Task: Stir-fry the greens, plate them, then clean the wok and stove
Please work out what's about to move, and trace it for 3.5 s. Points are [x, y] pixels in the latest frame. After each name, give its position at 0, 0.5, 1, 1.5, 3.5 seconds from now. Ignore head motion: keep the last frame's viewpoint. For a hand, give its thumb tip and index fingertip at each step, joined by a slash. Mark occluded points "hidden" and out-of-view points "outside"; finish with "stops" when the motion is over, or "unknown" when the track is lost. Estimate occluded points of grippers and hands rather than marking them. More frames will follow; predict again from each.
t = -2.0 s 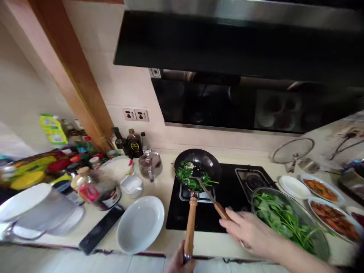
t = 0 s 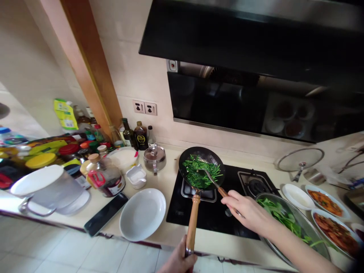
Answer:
metal spatula with wooden handle: [218, 188] [214, 188] [209, 188] [209, 183] [226, 173]
right hand: [227, 199]/[219, 200] [229, 206]/[221, 206] [222, 211]/[216, 211] [222, 206]/[215, 206] [234, 182]/[231, 181]

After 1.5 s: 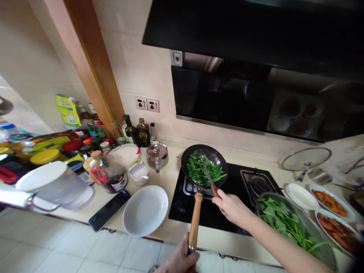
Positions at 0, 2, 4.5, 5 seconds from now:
metal spatula with wooden handle: [212, 184] [230, 175] [218, 174] [232, 175]
right hand: [226, 208]/[219, 209] [239, 184]/[236, 184] [227, 192]/[223, 192] [241, 186]/[235, 181]

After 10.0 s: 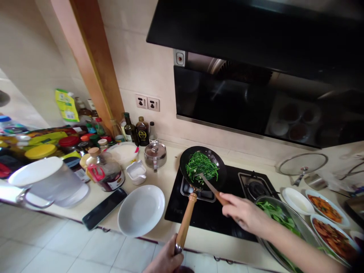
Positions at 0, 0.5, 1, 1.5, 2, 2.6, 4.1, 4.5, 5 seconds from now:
metal spatula with wooden handle: [214, 191] [234, 158] [229, 165] [217, 187] [214, 187] [215, 187] [233, 186] [233, 184] [215, 189]
right hand: [227, 212]/[221, 213] [240, 154]/[241, 154] [244, 166]/[244, 165] [230, 209]/[221, 206] [225, 221]/[216, 216] [225, 208]/[218, 207] [248, 196]/[245, 196] [237, 193]/[235, 191] [227, 211]/[219, 210]

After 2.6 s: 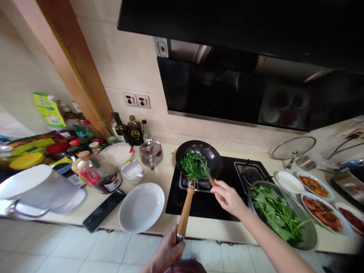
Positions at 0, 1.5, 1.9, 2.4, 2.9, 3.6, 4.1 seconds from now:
metal spatula with wooden handle: [210, 178] [227, 175] [227, 173] [211, 181] [209, 177] [218, 182] [225, 171]
stir-fried greens: [194, 166] [195, 165] [198, 164] [199, 166] [199, 163] [202, 167] [204, 168]
right hand: [221, 196]/[214, 196] [241, 183]/[239, 183] [231, 181]/[229, 180] [223, 200]/[215, 200] [221, 197]/[215, 199] [226, 191]/[224, 192] [232, 183]/[229, 183]

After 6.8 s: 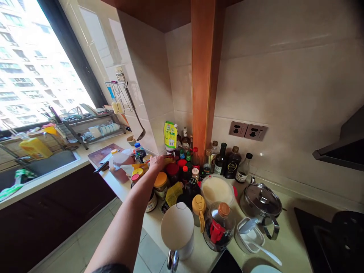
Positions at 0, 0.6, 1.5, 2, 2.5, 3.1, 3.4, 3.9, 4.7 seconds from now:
yellow chicken seasoning pouch: [167, 158] [208, 162] hidden hidden hidden hidden hidden outside outside
left hand: [168, 160]/[164, 159] [193, 143]/[188, 147] unknown

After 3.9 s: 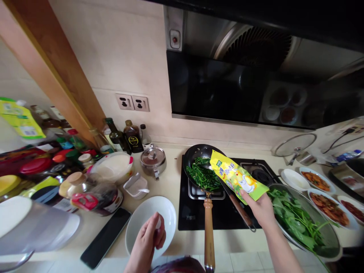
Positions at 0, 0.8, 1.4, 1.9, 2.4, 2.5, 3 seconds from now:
yellow chicken seasoning pouch: [236, 177] [250, 167] [242, 177] [258, 181] [253, 183] [253, 183] [258, 185]
small white pouch cap: [158, 223] [155, 223] [151, 227] [155, 227] [159, 226] [159, 226] hidden
left hand: [159, 213]/[160, 233] [155, 213]/[158, 235] [151, 217]/[153, 242] [155, 217]/[156, 243] [160, 216]/[161, 241] [160, 216]/[162, 240] [167, 216]/[170, 224]
right hand: [241, 191]/[244, 182] [250, 177]/[259, 174] [246, 190]/[249, 183] [260, 196]/[262, 188] [259, 195]/[265, 192] [259, 196]/[264, 192] [261, 196]/[265, 190]

